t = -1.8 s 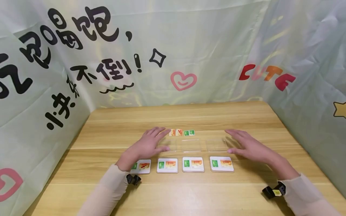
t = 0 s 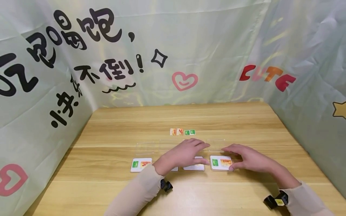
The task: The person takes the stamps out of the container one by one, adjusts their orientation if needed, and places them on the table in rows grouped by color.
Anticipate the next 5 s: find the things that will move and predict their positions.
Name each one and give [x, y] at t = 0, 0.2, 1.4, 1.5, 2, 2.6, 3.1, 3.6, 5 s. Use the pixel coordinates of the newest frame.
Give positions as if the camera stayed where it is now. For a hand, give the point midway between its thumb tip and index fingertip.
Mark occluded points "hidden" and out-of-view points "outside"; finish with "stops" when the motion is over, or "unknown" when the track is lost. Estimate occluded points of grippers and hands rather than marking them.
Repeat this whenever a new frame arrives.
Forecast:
left hand: [213, 155] [216, 157] [225, 163] [226, 164] stops

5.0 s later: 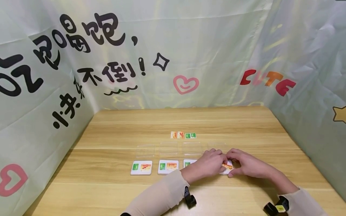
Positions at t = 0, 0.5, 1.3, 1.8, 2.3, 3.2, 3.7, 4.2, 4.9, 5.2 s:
orange and white stamp: [228, 166] [228, 166] [227, 160] [224, 154] [219, 150] [212, 145] [203, 141] [193, 137] [182, 133] [180, 132]
left hand: [229, 168] [230, 166] [228, 159] [225, 153] [222, 148] [215, 143] [206, 140] [196, 135] [186, 130] [182, 128]

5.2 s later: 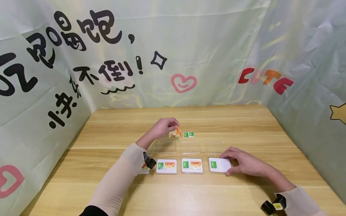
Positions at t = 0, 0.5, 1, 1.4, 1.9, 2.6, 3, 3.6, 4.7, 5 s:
orange and white stamp: [178, 131] [172, 130] [166, 133] stops
left hand: [180, 127] [174, 126] [170, 129] [169, 130] [170, 131] [170, 131] [170, 131] [170, 130] [189, 135] [197, 140]

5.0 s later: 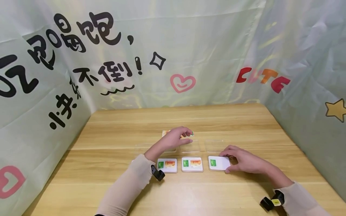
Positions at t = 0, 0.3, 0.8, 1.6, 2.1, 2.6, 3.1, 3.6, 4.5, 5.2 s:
left hand: [196, 139] [201, 142] [211, 150] [218, 158] [220, 161] [221, 164] stops

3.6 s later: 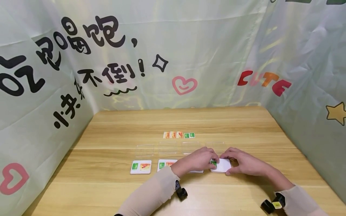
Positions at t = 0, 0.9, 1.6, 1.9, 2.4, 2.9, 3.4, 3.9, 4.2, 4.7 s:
green stamp: [214, 163] [213, 163] [214, 163] [214, 163] [215, 162] [215, 159] [211, 149] [208, 141] [206, 137] [203, 132]
left hand: [220, 167] [221, 167] [221, 165] [222, 165] [221, 162] [220, 157] [217, 147] [213, 139] [211, 135] [209, 131]

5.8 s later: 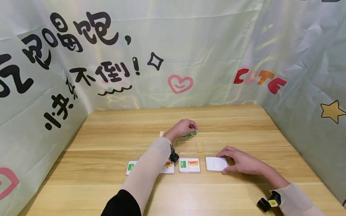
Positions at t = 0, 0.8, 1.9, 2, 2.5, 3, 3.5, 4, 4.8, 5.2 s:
left hand: [200, 131] [199, 132] [199, 133] [199, 133] [198, 132] [198, 133] [196, 138] [195, 142] [191, 150] [193, 155]
right hand: [222, 166] [222, 167] [222, 166] [222, 166] [222, 166] [222, 166] [220, 164] [212, 161] [202, 162] [197, 163]

